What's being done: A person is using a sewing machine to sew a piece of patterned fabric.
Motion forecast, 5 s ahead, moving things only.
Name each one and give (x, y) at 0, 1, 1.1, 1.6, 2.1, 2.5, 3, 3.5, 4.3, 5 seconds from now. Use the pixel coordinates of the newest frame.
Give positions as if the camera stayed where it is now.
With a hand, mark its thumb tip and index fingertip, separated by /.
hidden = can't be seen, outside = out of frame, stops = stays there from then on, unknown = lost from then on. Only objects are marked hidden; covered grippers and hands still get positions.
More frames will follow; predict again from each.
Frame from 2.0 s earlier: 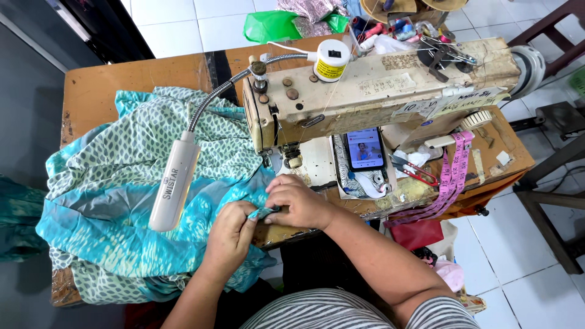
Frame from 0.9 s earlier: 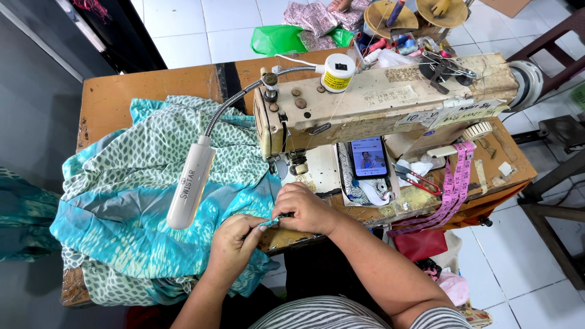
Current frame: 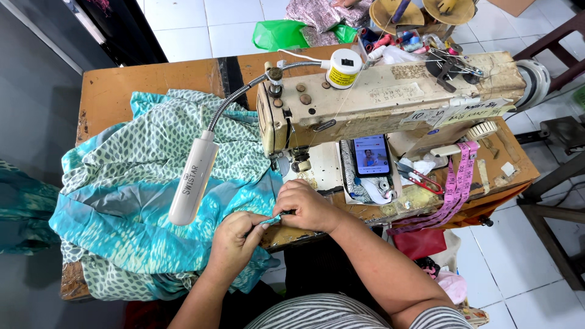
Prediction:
turquoise patterned garment: (166, 198) (167, 198) (167, 199) (166, 199) (166, 199) (165, 199) (163, 196) (162, 193) (152, 190) (150, 189)
left hand: (266, 224)/(269, 222) (267, 225)/(270, 222) (267, 225)/(270, 222) (267, 226)/(270, 223) (267, 226)/(270, 224) (267, 227)/(270, 224) (275, 238)/(272, 239) (285, 261)/(286, 256) (226, 229)/(231, 230) (281, 259)/(282, 256)
right hand: (277, 215)/(274, 217) (278, 216)/(274, 218) (277, 216)/(275, 219) (279, 218)/(277, 220) (277, 218)/(276, 220) (276, 219)/(276, 221) (288, 213)/(274, 215) (298, 183)/(278, 178) (277, 195)/(273, 197) (294, 200)/(278, 201)

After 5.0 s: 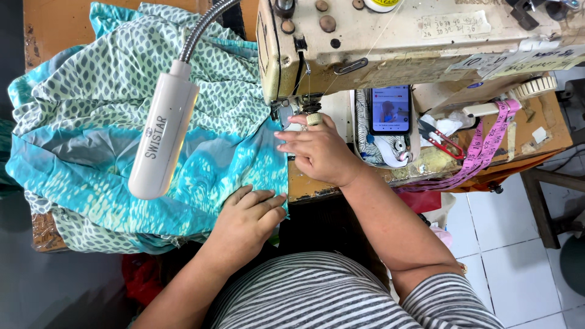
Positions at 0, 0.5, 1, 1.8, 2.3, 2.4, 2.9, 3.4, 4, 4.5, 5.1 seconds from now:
turquoise patterned garment: (133, 133) (133, 135) (133, 136) (135, 129) (136, 129) (135, 128) (134, 127) (136, 129) (138, 126) (143, 126) (144, 122)
left hand: (282, 216)/(283, 212) (276, 225)/(277, 222) (276, 224)/(280, 219) (286, 179)/(286, 176) (282, 163)/(278, 163) (280, 159)/(275, 159) (282, 161)/(279, 160) (278, 144)/(276, 143) (278, 139)/(275, 139) (277, 147)/(272, 142) (275, 132)/(272, 126)
right hand: (298, 153)/(280, 153) (300, 149)/(280, 146) (292, 154)/(278, 147) (297, 142)/(280, 135) (296, 140)/(276, 131) (299, 138)/(279, 129) (300, 137)/(282, 132) (296, 136)/(280, 128) (288, 141)/(288, 144) (295, 144)/(288, 141) (350, 129)/(338, 124)

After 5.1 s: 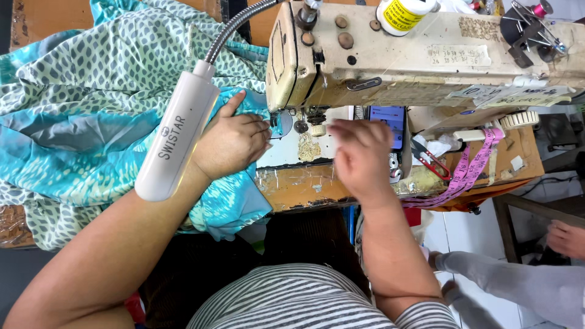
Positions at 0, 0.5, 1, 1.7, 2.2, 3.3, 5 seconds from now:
turquoise patterned garment: (135, 121) (138, 114) (144, 109) (138, 115) (123, 151) (179, 195) (158, 282)
red thread snips: (430, 159) (430, 159) (419, 142) (421, 150) (271, 203) (431, 175) (431, 175)
left hand: (271, 143)/(268, 136) (270, 129)/(267, 124) (273, 123)/(271, 121) (213, 74)/(207, 61) (77, 228)/(65, 234) (263, 190)/(234, 146) outside
right hand: (346, 146)/(335, 141) (450, 154)/(452, 129) (445, 153)/(460, 124) (425, 160)/(434, 152) (273, 214)/(271, 181) (341, 181)/(346, 163) unknown

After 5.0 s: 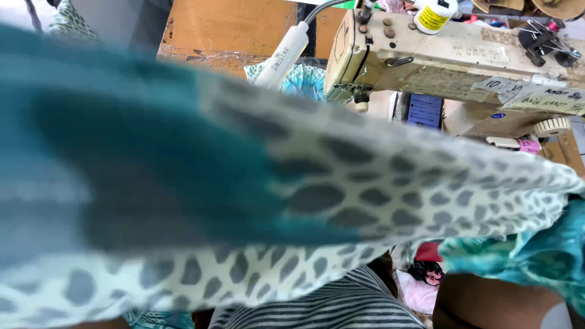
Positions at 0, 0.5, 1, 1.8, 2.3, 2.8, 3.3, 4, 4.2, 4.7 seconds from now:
turquoise patterned garment: (247, 183) (270, 173) (253, 161) (233, 159) (214, 149) (223, 154) (206, 173) (297, 160) (287, 165) (280, 154)
left hand: (109, 89)/(107, 73) (190, 47)/(191, 47) (195, 210)/(144, 156) unknown

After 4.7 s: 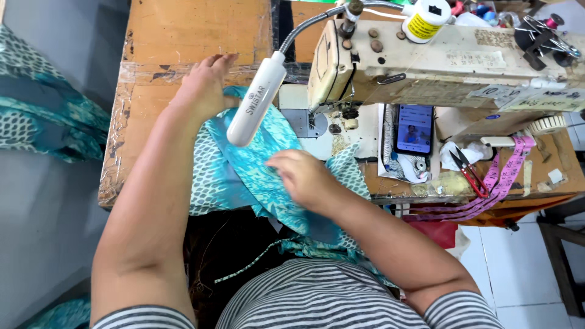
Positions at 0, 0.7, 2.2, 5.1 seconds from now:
turquoise patterned garment: (270, 174) (259, 175) (247, 213) (145, 324)
left hand: (241, 104)/(231, 55) (197, 218)/(195, 244) (214, 180)/(210, 177) unknown
right hand: (283, 171)/(268, 163) (252, 93)/(257, 93) (224, 124)/(216, 122) outside

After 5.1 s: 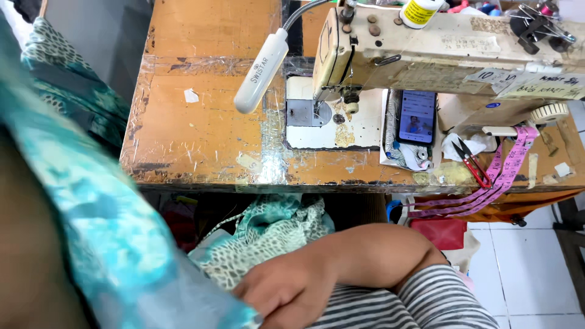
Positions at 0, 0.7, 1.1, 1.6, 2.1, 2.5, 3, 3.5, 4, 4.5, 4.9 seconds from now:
turquoise patterned garment: (155, 247) (272, 176) (274, 168) (272, 166) (273, 166) (276, 164) (275, 165) (273, 165) (272, 165) (271, 168) (264, 166)
right hand: outside (330, 123)/(332, 114) (326, 128)/(324, 129) (356, 125)/(352, 123) (316, 137)/(318, 116) (312, 129)/(316, 112) (311, 133)/(315, 110) (310, 137)/(316, 113) (313, 138)/(319, 115) (317, 139)/(318, 127) (316, 137)/(321, 132)

